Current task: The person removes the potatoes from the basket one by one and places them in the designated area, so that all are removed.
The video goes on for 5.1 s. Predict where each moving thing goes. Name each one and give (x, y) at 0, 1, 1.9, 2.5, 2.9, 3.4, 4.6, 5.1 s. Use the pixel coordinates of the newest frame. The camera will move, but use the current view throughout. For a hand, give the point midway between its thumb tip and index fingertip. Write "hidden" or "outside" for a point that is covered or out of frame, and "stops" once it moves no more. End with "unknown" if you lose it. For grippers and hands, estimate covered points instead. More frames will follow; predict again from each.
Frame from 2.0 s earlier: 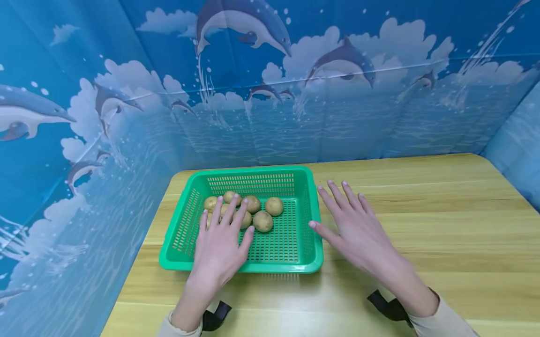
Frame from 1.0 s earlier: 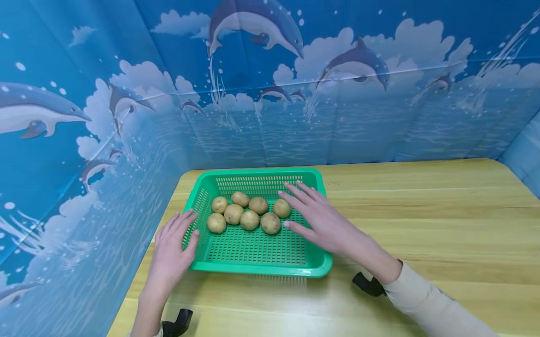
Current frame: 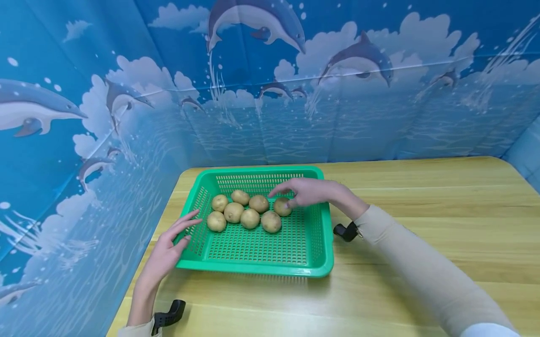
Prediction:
small yellow potato: (283, 207) (282, 207) (281, 204) (284, 200) (292, 200) (313, 197) (349, 198) (349, 204)
right hand: (285, 202) (288, 208) (287, 207) (289, 204) (296, 203) (319, 199) (355, 200) (355, 205)

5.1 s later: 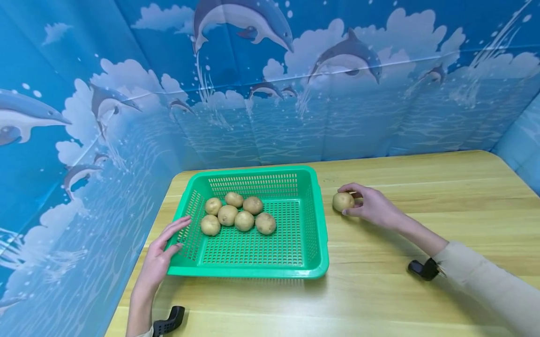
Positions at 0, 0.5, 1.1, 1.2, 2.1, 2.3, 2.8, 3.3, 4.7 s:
right hand: (349, 203) (350, 200) (349, 200) (350, 201) (351, 198) (352, 193) (343, 187) (320, 192) (272, 216)

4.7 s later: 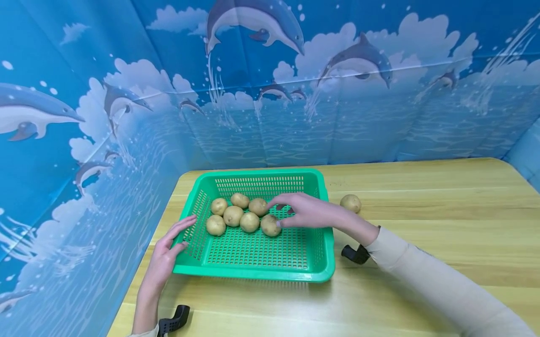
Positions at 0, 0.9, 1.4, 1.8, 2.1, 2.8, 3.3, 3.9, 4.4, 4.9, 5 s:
large speckled potato: (271, 226) (271, 226) (271, 226) (271, 226) (271, 226) (267, 217) (274, 215) (283, 211) (299, 200) (322, 196) (326, 196)
right hand: (279, 218) (278, 225) (278, 227) (279, 227) (280, 228) (277, 219) (282, 219) (292, 214) (309, 203) (331, 198) (336, 198)

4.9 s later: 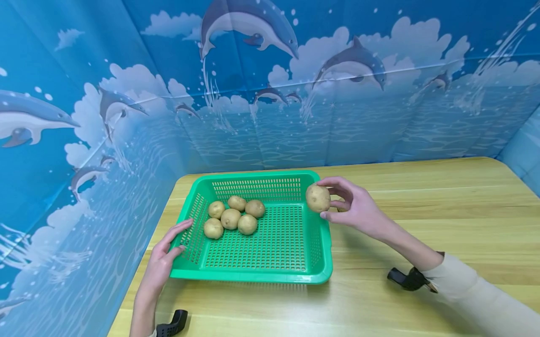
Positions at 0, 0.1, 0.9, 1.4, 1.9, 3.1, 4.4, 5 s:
large speckled potato: (318, 198) (322, 197) (359, 200) (372, 203) stops
right hand: (327, 200) (331, 200) (366, 203) (380, 205) (381, 207) (379, 205) (350, 196) (321, 208)

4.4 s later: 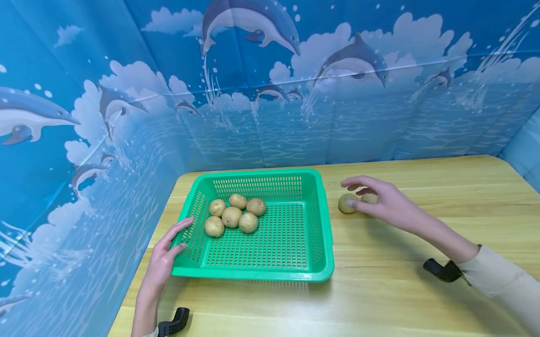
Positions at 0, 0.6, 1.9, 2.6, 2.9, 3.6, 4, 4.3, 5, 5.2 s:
brownish potato: (256, 207) (256, 207) (256, 207) (256, 207) (256, 207) (254, 205) (251, 199) (247, 196) (239, 189) (242, 190)
right hand: (352, 194) (323, 206) (261, 190) (255, 200) (260, 204) (258, 206) (254, 199) (250, 194) (243, 189) (246, 190)

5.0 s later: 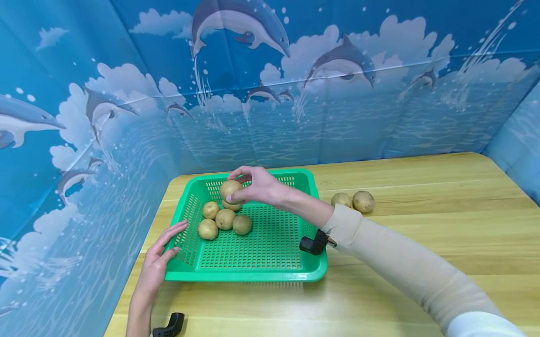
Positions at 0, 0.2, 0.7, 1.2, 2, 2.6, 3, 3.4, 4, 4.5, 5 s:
brownish potato: (232, 191) (235, 192) (251, 194) (275, 195) (310, 193) (333, 190) (345, 191) (359, 191) (381, 194) (390, 198) (389, 202)
right hand: (236, 190) (239, 191) (255, 195) (279, 196) (315, 194) (339, 191) (350, 192) (364, 192) (385, 193) (394, 194) (392, 198)

